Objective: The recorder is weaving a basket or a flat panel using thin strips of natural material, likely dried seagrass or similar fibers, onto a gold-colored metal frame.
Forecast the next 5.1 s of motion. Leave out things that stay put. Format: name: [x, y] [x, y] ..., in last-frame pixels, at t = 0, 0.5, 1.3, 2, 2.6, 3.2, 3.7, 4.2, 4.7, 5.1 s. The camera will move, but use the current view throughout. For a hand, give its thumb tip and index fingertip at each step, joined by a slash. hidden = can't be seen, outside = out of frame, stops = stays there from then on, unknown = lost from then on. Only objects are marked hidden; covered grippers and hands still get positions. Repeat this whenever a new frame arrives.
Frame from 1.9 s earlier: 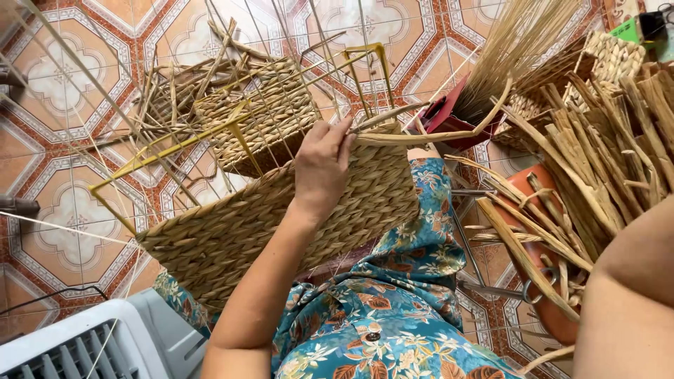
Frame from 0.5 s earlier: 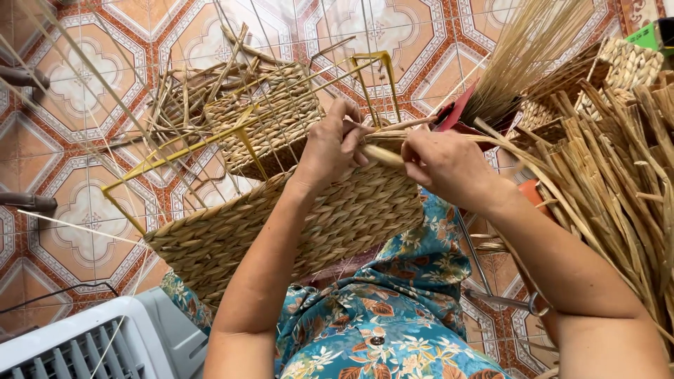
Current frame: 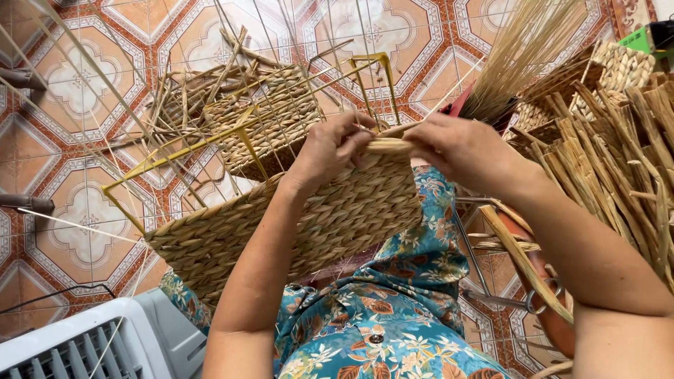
long dried fiber strip: [479, 168] [465, 168] [445, 46] [466, 188] [452, 156] [569, 164] [558, 125] [500, 65] outside [436, 18]
shorter dried fiber strip: [405, 128] [413, 142] [420, 154] [411, 128] [409, 132] hidden hidden hidden [427, 130] [427, 130]
left hand: [368, 135]/[367, 125] [375, 134]/[371, 136] [368, 133]/[367, 126] [386, 129]/[392, 119] [379, 140]/[377, 102] [394, 142]/[392, 135] [388, 144]/[396, 135] [393, 132]/[388, 135] [389, 118]/[385, 118] [390, 120]/[388, 121]
right hand: [412, 157]/[413, 143] [387, 127]/[397, 129] [389, 112]/[378, 98] [428, 126]/[423, 116] [415, 164]/[414, 138] [415, 147]/[411, 110] [422, 142]/[407, 120] [404, 115]/[410, 108] [402, 111]/[390, 96] [401, 106]/[391, 99]

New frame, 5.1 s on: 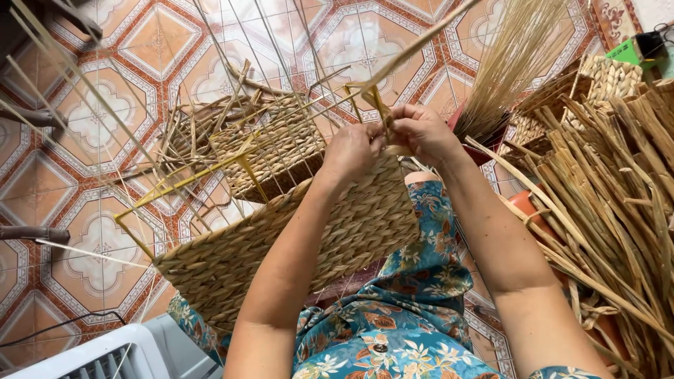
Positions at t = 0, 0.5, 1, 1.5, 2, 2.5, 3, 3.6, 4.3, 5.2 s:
woven basket on gold metal frame: [289, 236] [285, 231] [279, 232] [279, 232] [279, 232] [277, 233] [276, 226] [279, 224] [282, 223] [276, 233]
long dried fiber strip: [421, 40] [362, 92] [450, 58] [511, 78] [518, 127] stops
left hand: [383, 136]/[382, 137] [348, 121]/[361, 118] [315, 168]/[323, 156] [429, 348]/[463, 329] [479, 326]/[498, 311] [357, 154]/[359, 134] [358, 148]/[366, 137] [358, 149]/[366, 137] [359, 149]/[367, 136] [424, 200]/[434, 173]
right hand: [394, 123]/[384, 116] [404, 113]/[397, 117] [467, 98]/[455, 103] [554, 61]/[553, 59] [534, 127]/[533, 125] [507, 129]/[495, 147] [479, 100]/[480, 82] [498, 77]/[504, 54] [500, 75]/[499, 72] unknown

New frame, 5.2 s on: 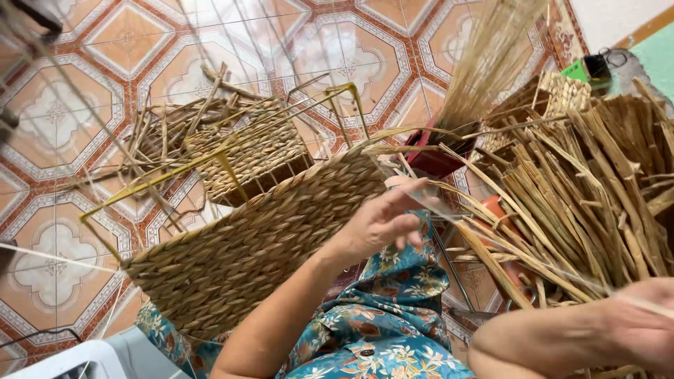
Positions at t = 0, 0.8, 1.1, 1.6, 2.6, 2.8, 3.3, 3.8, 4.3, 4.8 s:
thin pale reed: hidden [383, 234] [381, 238] [358, 216] [337, 180] [350, 175] [467, 160] [480, 147] [461, 147] [382, 144]
left hand: [407, 203]/[415, 178] [371, 244]/[383, 239] [367, 241]/[377, 231] [345, 203]/[355, 202] [250, 170]/[266, 166] [275, 158]/[292, 156] [346, 161]/[352, 150] [374, 167]/[379, 158] [372, 165]/[376, 159] [373, 130]/[391, 107]

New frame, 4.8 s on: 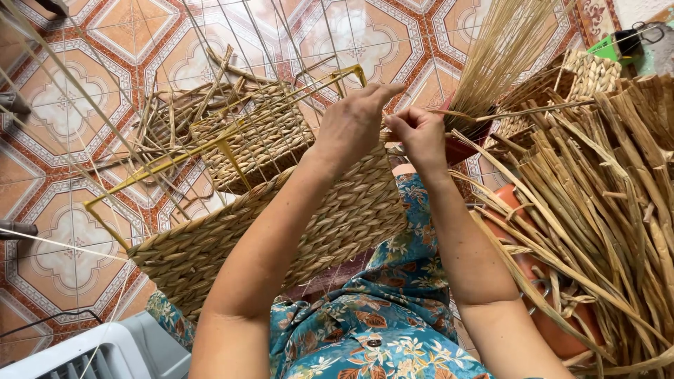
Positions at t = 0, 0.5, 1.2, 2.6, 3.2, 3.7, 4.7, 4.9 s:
long dried fiber strip: [500, 114] [500, 114] [474, 95] [469, 97] [461, 118] [469, 199] [216, 123] [224, 166]
shorter dried fiber strip: [407, 139] [407, 139] [394, 138] [372, 125] [339, 185] stops
thin pale reed: [388, 121] [405, 132] hidden hidden hidden hidden hidden hidden
left hand: [379, 105]/[397, 81] [380, 120]/[395, 94] [390, 123]/[383, 119] [353, 105]/[344, 105] [331, 205]/[329, 215] [345, 177]/[351, 170] [281, 102]/[225, 74] [328, 134]/[309, 116]
right hand: [395, 115]/[394, 120] [399, 115]/[394, 109] [395, 141]/[400, 134] [376, 139]/[371, 113] [381, 126]/[374, 115] [363, 131]/[358, 127] [357, 119]/[359, 115] [361, 120]/[356, 114]

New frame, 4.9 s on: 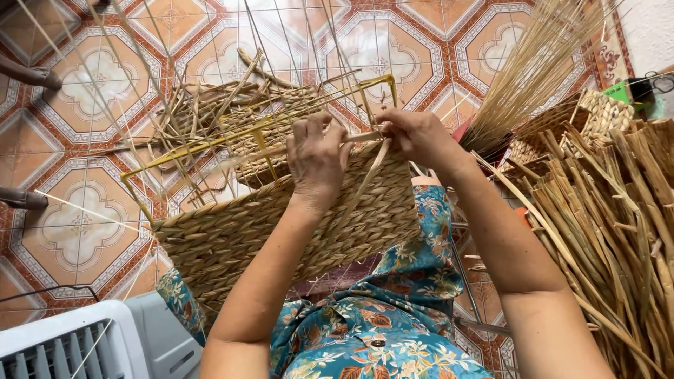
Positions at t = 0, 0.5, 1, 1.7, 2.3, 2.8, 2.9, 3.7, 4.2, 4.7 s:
long dried fiber strip: [253, 156] [237, 208] [219, 196] [219, 196] [221, 183] [341, 63] [360, 54] [224, 210] [200, 210] [200, 210]
shorter dried fiber strip: [360, 189] [377, 162] [336, 120] [280, 133] [334, 148] [257, 183] [257, 183] [333, 138] [240, 158] [335, 104]
left hand: [352, 138]/[337, 119] [373, 171]/[359, 133] [342, 128]/[332, 126] [350, 139]/[350, 128] [319, 160]/[330, 152] [350, 127]/[361, 118] [354, 108]/[357, 116] [336, 171]/[330, 144] [330, 144]/[317, 136] [328, 133]/[334, 126]
right hand: [385, 129]/[380, 122] [387, 119]/[388, 114] [371, 137]/[372, 129] [371, 134]/[367, 126] [360, 140]/[358, 129] [367, 130]/[365, 127] [367, 128]/[364, 127] [357, 130]/[357, 122] [347, 143]/[348, 137] [353, 134]/[349, 129]

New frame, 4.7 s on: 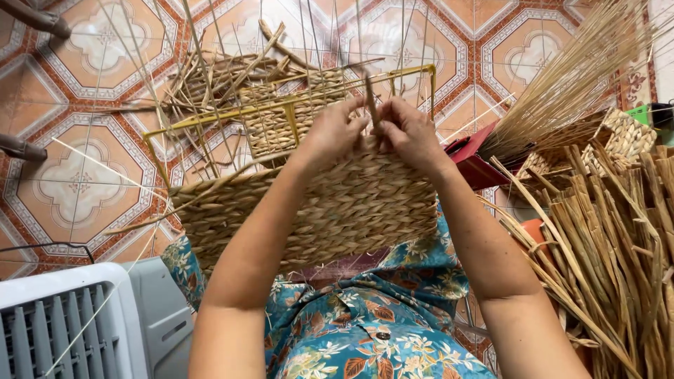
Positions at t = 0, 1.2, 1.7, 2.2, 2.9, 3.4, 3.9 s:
long dried fiber strip: [221, 183] [225, 178] [334, 31] [234, 181] [208, 189] [208, 189] [214, 207]
shorter dried fiber strip: [369, 89] hidden hidden [326, 164] [324, 140] [346, 102] [314, 158]
left hand: [357, 119]/[362, 113] [325, 143]/[327, 141] [353, 104]/[353, 113] [314, 148]/[305, 136] [311, 150]/[320, 139] [338, 137]/[339, 131] [304, 161]/[293, 157]
right hand: [381, 123]/[377, 118] [352, 145]/[351, 134] [365, 128]/[363, 128] [351, 140]/[349, 136] [339, 147]/[336, 138] [351, 133]/[348, 130] [338, 143]/[336, 140]

